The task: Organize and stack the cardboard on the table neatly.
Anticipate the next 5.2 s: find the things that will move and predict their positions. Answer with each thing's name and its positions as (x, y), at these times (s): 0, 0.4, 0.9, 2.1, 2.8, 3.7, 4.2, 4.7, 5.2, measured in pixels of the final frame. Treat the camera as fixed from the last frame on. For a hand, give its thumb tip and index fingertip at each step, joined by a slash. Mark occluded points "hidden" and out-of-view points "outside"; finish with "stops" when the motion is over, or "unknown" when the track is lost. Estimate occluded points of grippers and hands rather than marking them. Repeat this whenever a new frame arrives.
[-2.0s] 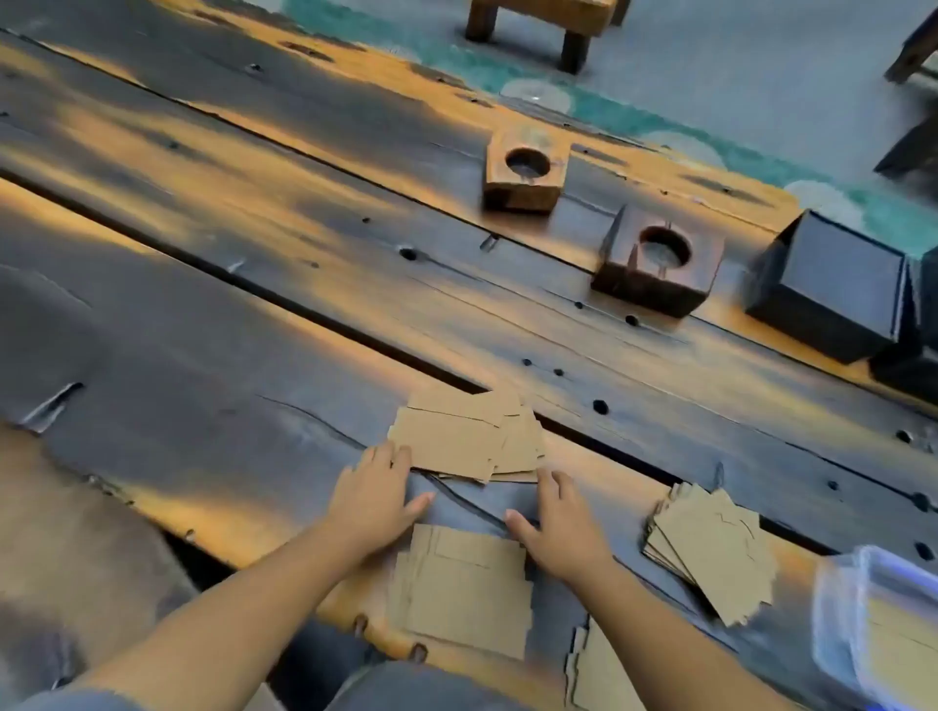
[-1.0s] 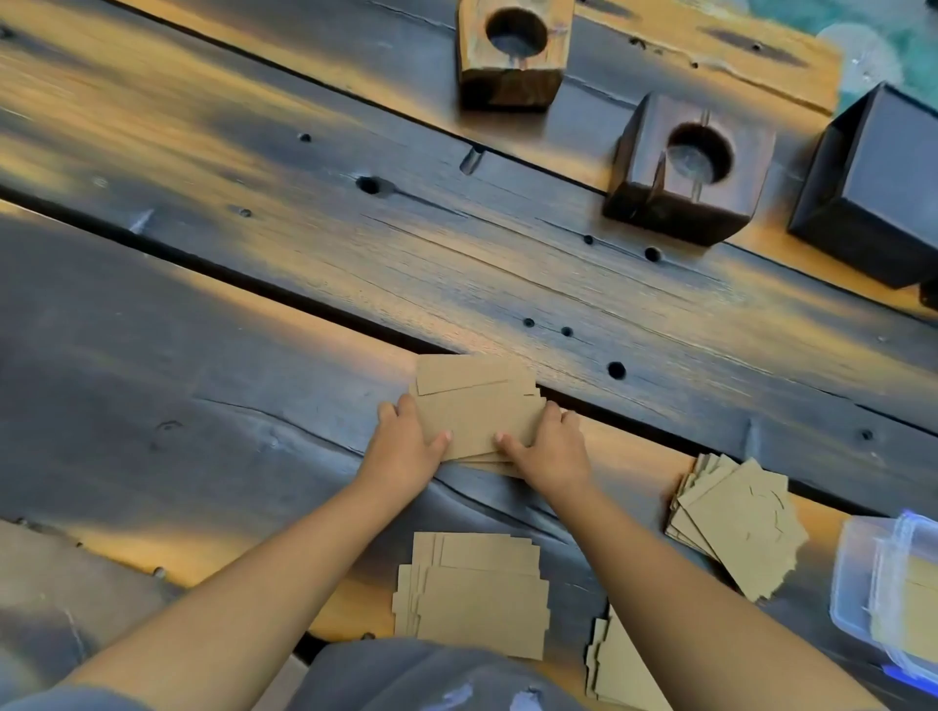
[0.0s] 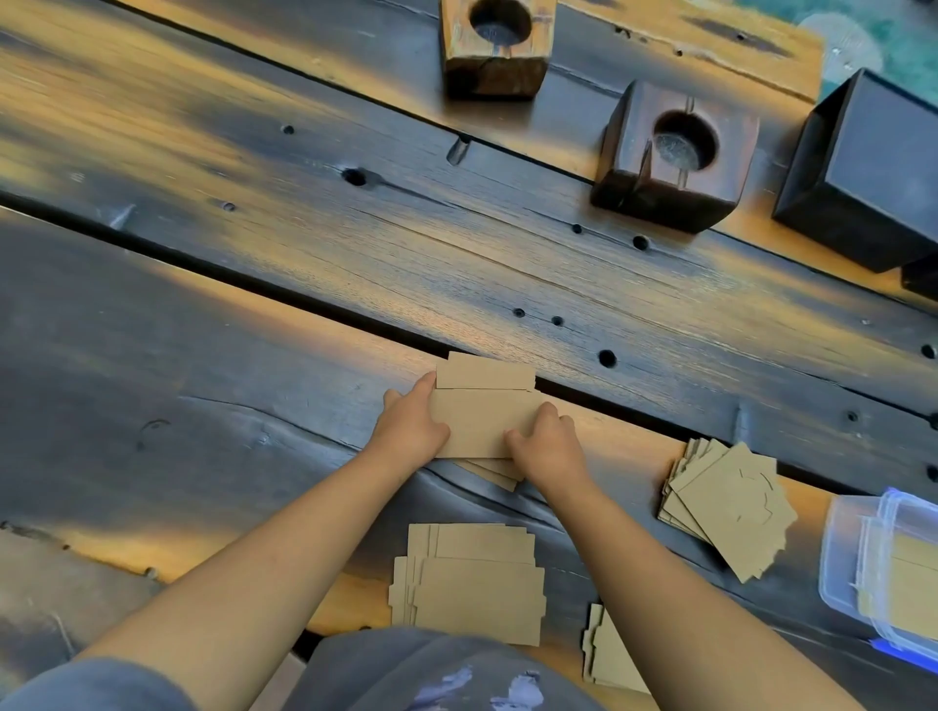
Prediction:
stack of tabbed brown cardboard: (485, 412) (481, 428) (487, 459) (482, 601) (479, 600) (506, 582) (654, 630) (681, 665) (673, 664)
left hand: (445, 421)/(432, 368) (442, 440)/(438, 385) (441, 481)/(435, 414) (432, 610)/(420, 539) (438, 589)/(410, 541) (495, 567)/(482, 530) (602, 611)/(592, 574) (631, 646)/(621, 601) (626, 656)/(594, 608)
right hand: (511, 429)/(533, 422) (520, 438)/(533, 426) (533, 469)/(540, 440) (533, 598)/(531, 561) (533, 590)/(546, 576) (542, 580)/(556, 563) (682, 617)/(695, 608) (707, 662)/(705, 640) (704, 666)/(713, 633)

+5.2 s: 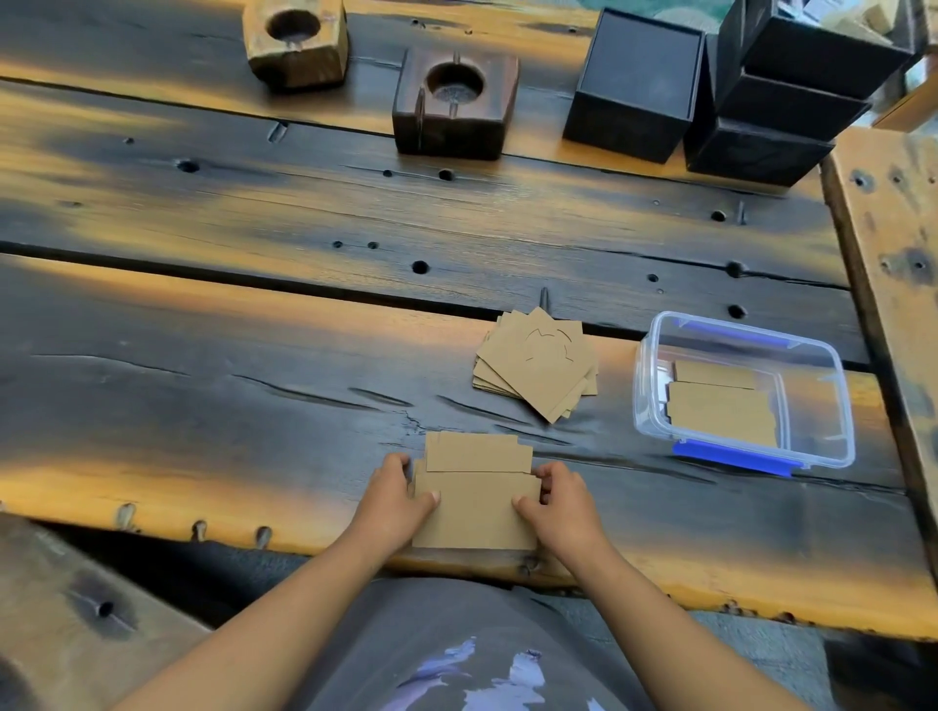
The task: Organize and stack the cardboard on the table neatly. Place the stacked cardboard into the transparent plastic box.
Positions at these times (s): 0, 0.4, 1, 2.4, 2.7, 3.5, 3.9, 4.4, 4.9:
stack of tabbed brown cardboard: (475, 491) (479, 493) (493, 479) (540, 353) (542, 352) (537, 371) (531, 400) (557, 408) (701, 381)
fanned pile of brown cardboard: (536, 362) (536, 362) (536, 362) (536, 362) (536, 362) (559, 431) (558, 465) (571, 486) hidden
left hand: (438, 496)/(415, 468) (451, 501)/(418, 479) (457, 489)/(440, 470) (513, 353)/(482, 333) (523, 347)/(482, 320) (518, 378)/(495, 370) (507, 408)/(482, 392) (526, 413)/(500, 391) (664, 383)/(632, 361)
right hand: (516, 496)/(533, 474) (514, 499)/(538, 489) (528, 493)/(544, 491) (567, 366)/(592, 360) (564, 357)/(597, 348) (549, 377)/(562, 376) (545, 409)/(562, 399) (578, 423)/(591, 408) (730, 394)/(733, 384)

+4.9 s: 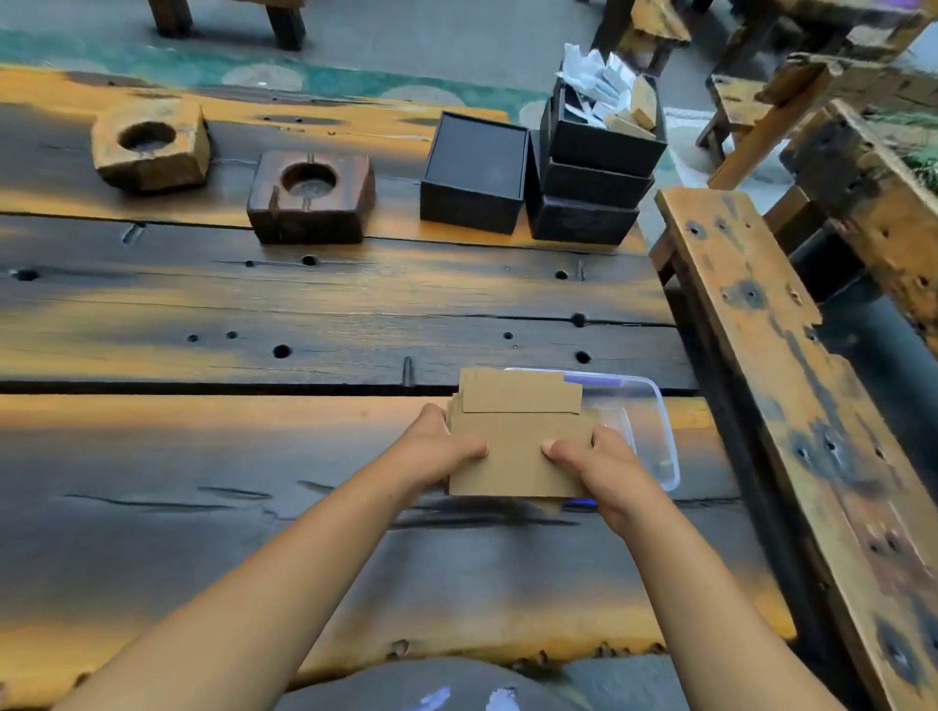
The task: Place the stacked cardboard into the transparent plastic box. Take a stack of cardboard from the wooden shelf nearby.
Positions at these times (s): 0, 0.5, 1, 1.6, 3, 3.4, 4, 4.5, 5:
stack of tabbed brown cardboard: (519, 434) (628, 399) (613, 423) (618, 429) hidden hidden hidden hidden hidden
left hand: (484, 441)/(462, 422) (571, 422)/(550, 404) (563, 452)/(552, 433) (569, 444)/(544, 429) outside unknown
right hand: (542, 442)/(547, 432) (617, 417)/(624, 400) (602, 446)/(605, 438) (616, 442)/(628, 433) outside unknown

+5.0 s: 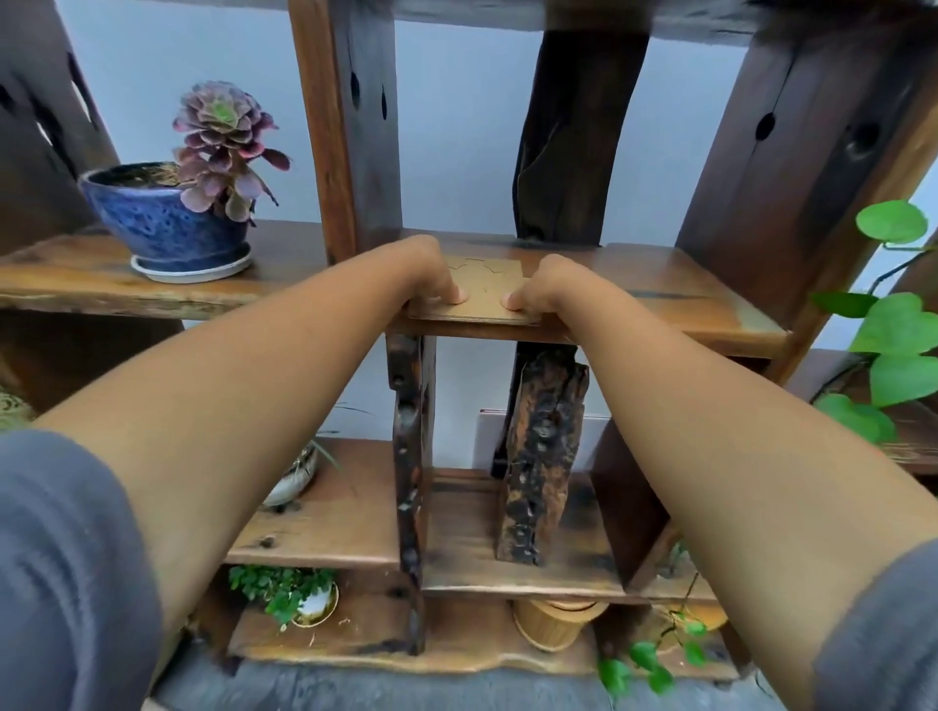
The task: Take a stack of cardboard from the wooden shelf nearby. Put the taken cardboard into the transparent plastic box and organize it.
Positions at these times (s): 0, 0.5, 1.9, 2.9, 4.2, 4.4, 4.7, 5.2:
stack of square die-cut cardboard: (481, 289) (479, 346) hidden hidden hidden hidden hidden hidden
left hand: (467, 298)/(427, 274) (463, 384)/(417, 336) outside unknown
right hand: (507, 301)/(541, 285) (531, 355)/(546, 331) unknown

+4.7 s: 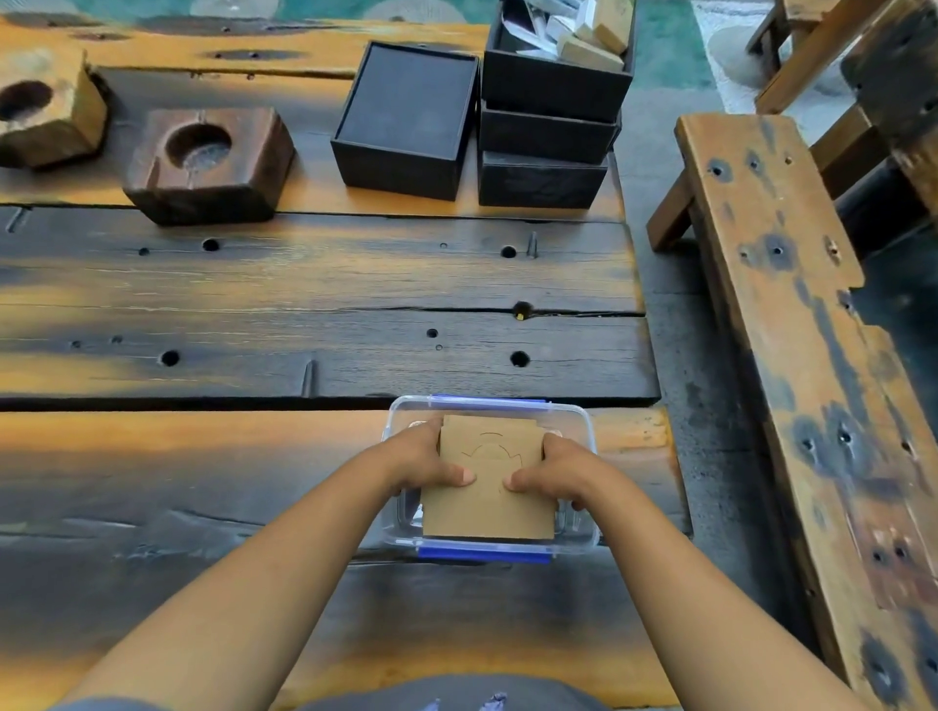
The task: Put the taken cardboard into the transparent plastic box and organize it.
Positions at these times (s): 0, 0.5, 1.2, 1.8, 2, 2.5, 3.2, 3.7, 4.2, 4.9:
left hand: (476, 475)/(463, 436) (473, 482)/(456, 459) (481, 484)/(465, 459) (478, 485)/(459, 458) (479, 485)/(459, 457) (477, 486)/(466, 450) (468, 491)/(460, 466) (468, 488)/(467, 471) (485, 501)/(459, 473) (484, 505)/(452, 472)
right hand: (504, 479)/(532, 455) (495, 474)/(532, 445) (496, 476)/(518, 453) (502, 481)/(524, 462) (504, 478)/(523, 459) (500, 474)/(509, 451) (498, 475)/(506, 454) (501, 481)/(519, 459) (503, 485)/(522, 466) (497, 498)/(528, 465)

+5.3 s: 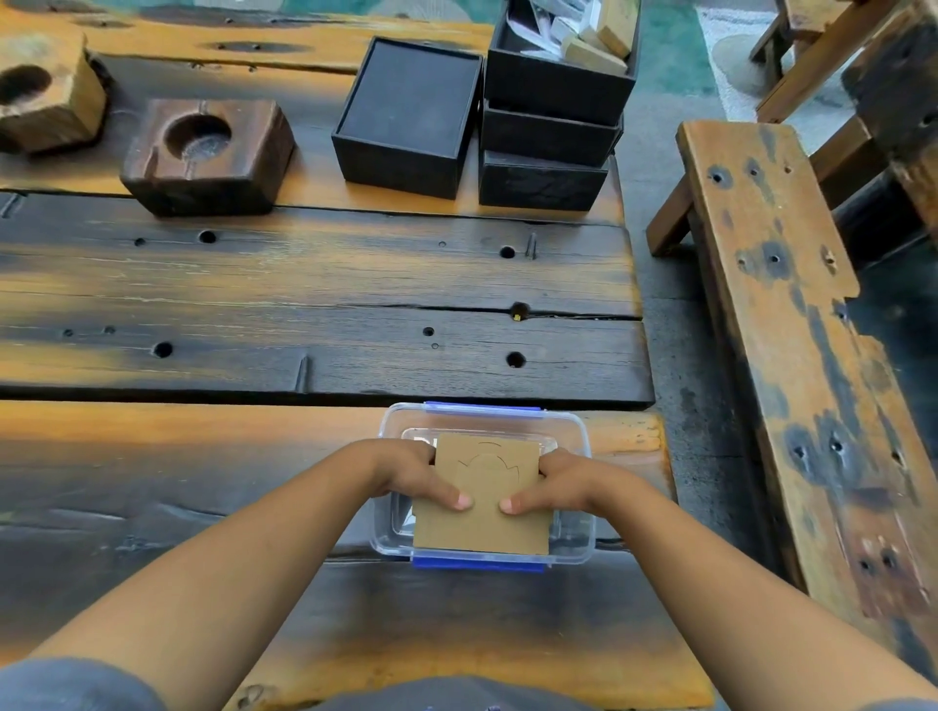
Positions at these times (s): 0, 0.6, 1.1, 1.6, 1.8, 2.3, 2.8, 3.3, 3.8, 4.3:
left hand: (468, 508)/(451, 478) (467, 519)/(444, 483) (461, 515)/(439, 474) (454, 512)/(429, 477) (454, 516)/(426, 473) (460, 519)/(428, 476) (455, 512)/(446, 498) (463, 510)/(439, 479) (463, 518)/(434, 480) (462, 520)/(415, 457)
right hand: (496, 506)/(513, 477) (497, 513)/(525, 480) (499, 514)/(527, 478) (497, 508)/(529, 460) (496, 513)/(532, 459) (497, 513)/(543, 465) (499, 510)/(522, 496) (497, 502)/(525, 479) (496, 507)/(519, 483) (500, 504)/(542, 455)

